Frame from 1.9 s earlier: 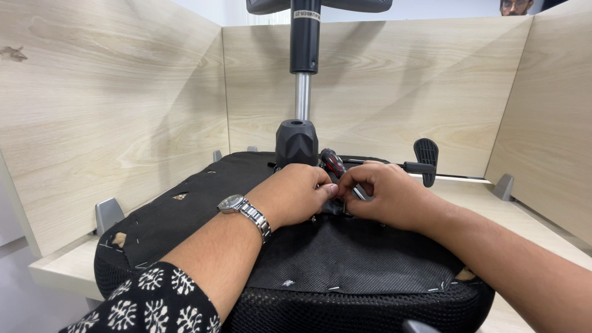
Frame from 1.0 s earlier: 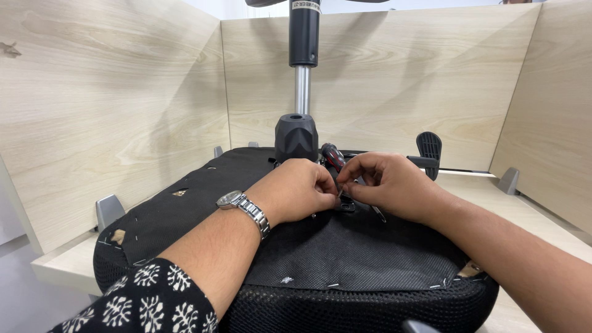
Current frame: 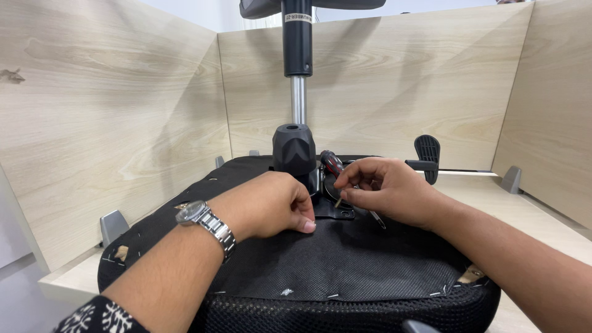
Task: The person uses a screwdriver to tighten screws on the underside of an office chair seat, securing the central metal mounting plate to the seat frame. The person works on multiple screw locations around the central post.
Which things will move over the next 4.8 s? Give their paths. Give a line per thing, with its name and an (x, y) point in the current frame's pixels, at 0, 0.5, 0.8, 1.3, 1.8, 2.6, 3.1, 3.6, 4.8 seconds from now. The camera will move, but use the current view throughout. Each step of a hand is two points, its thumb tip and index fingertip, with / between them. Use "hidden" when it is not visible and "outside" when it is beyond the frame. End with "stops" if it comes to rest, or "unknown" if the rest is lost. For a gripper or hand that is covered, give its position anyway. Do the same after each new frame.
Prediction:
red and black screwdriver: (345, 178) (345, 178) (345, 178) (345, 178) (345, 178) (345, 178) (345, 178) (346, 181) (370, 187)
small brass screw: (339, 201) (335, 202) (337, 198) (335, 193) hidden hidden hidden hidden (380, 196)
small brass screw: (323, 207) (334, 188) (331, 191) (334, 178) (366, 175) hidden hidden hidden (378, 192)
left hand: (314, 231)/(308, 225) (331, 190)/(333, 195) (334, 196)/(331, 194) (328, 193)/(317, 179) (320, 194)/(306, 177) (294, 183)/(279, 173) (289, 209)/(261, 203) (300, 214)/(260, 199) (224, 207)/(184, 211)
right hand: (343, 196)/(339, 191) (344, 192)/(336, 180) (341, 202)/(328, 188) (343, 195)/(347, 186) (375, 173)/(372, 174) (379, 195)/(381, 192) (358, 173)/(362, 171) (350, 182)/(357, 164) (371, 176)/(359, 174)

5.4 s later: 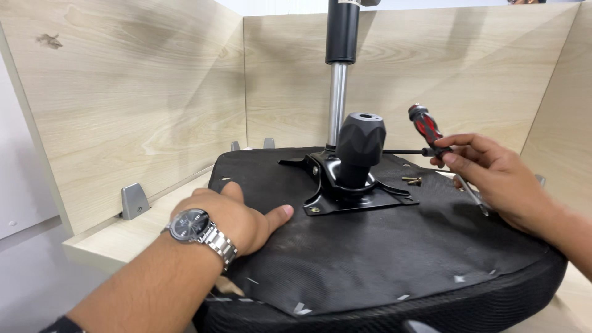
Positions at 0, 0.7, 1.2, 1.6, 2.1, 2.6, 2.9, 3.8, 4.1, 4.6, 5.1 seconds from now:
red and black screwdriver: (443, 153) (387, 132) (362, 132) stops
black office chair: (354, 202) (364, 215) stops
left hand: (291, 208)/(231, 202) (301, 223)/(263, 219) (327, 150)/(329, 167) (348, 172)/(353, 177) (354, 183)/(357, 181) (357, 188)/(355, 197) (360, 190)/(356, 198) (367, 193)/(359, 203) (370, 196)/(358, 204) (373, 200)/(346, 205) (369, 188)/(363, 199)
right hand: (450, 158)/(439, 147) (385, 150)/(397, 97) (360, 153)/(374, 94) (360, 156)/(377, 96) (358, 156)/(373, 95) (356, 156)/(378, 94) (355, 152)/(378, 94) (359, 143)/(370, 100) (357, 141)/(374, 102) (355, 146)/(372, 101) (360, 142)/(372, 103)

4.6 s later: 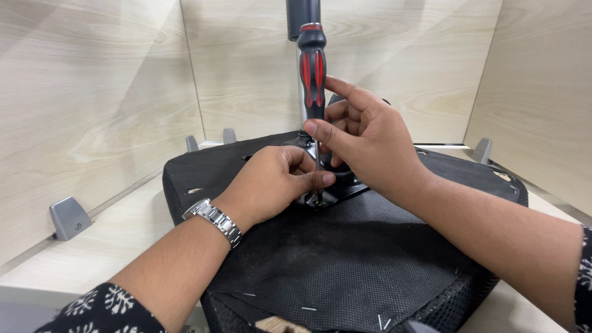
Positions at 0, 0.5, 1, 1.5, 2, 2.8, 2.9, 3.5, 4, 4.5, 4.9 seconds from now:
left hand: (334, 181)/(309, 189) (329, 170)/(326, 182) (335, 184)/(309, 188) (323, 170)/(329, 175) (326, 168)/(325, 176) (335, 178)/(311, 186) (333, 178)/(310, 182) (333, 176)/(311, 179) (323, 166)/(324, 171) (329, 170)/(316, 180) (331, 173)/(307, 180)
right hand: (310, 127)/(323, 80) (314, 123)/(323, 82) (305, 137)/(316, 94) (305, 132)/(313, 101) (317, 111)/(331, 80) (305, 120)/(306, 114) (307, 119)/(305, 94) (309, 118)/(305, 103) (314, 111)/(308, 88) (304, 126)/(320, 74) (308, 125)/(319, 82)

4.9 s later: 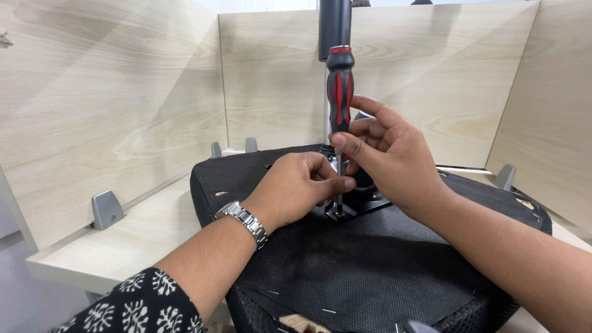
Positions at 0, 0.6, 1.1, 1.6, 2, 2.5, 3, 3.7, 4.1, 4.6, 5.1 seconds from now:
left hand: (356, 187)/(331, 192) (349, 180)/(347, 188) (355, 188)/(332, 192) (347, 173)/(347, 187) (354, 180)/(347, 190) (359, 186)/(337, 195) (361, 186)/(333, 192) (355, 181)/(344, 191) (357, 190)/(331, 192) (348, 176)/(347, 186) (357, 185)/(336, 195)
right hand: (338, 141)/(349, 101) (348, 133)/(347, 98) (336, 145)/(340, 114) (346, 139)/(340, 109) (338, 143)/(350, 104) (337, 146)/(346, 114) (337, 143)/(344, 107) (346, 136)/(348, 101) (337, 147)/(347, 110) (341, 141)/(344, 106) (336, 149)/(349, 105)

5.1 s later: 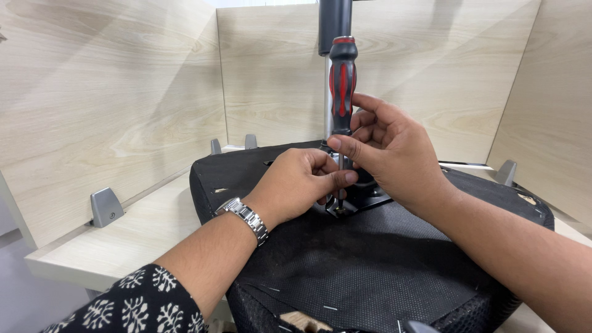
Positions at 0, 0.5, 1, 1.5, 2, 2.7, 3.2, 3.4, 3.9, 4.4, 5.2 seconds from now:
left hand: (358, 180)/(336, 190) (353, 172)/(349, 182) (356, 175)/(344, 184) (356, 172)/(342, 181) (352, 170)/(347, 180) (358, 178)/(335, 183) (346, 168)/(347, 176) (352, 171)/(346, 180) (357, 174)/(336, 181) (347, 169)/(345, 179) (352, 171)/(343, 179)
right hand: (337, 143)/(350, 98) (340, 138)/(351, 100) (338, 139)/(353, 98) (341, 137)/(347, 100) (343, 134)/(354, 98) (338, 139)/(348, 103) (344, 132)/(351, 95) (338, 138)/(350, 96) stops

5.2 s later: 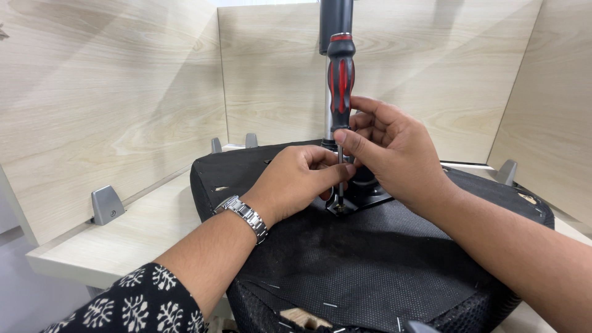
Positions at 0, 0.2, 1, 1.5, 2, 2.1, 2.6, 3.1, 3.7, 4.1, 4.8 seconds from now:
left hand: (353, 170)/(344, 178) (346, 167)/(347, 178) (356, 174)/(334, 183) (358, 175)/(337, 181) (353, 172)/(347, 180) (351, 174)/(347, 182) (354, 181)/(345, 195) (356, 187)/(345, 191) (360, 191)/(334, 195) (352, 177)/(346, 187) (361, 184)/(339, 189)

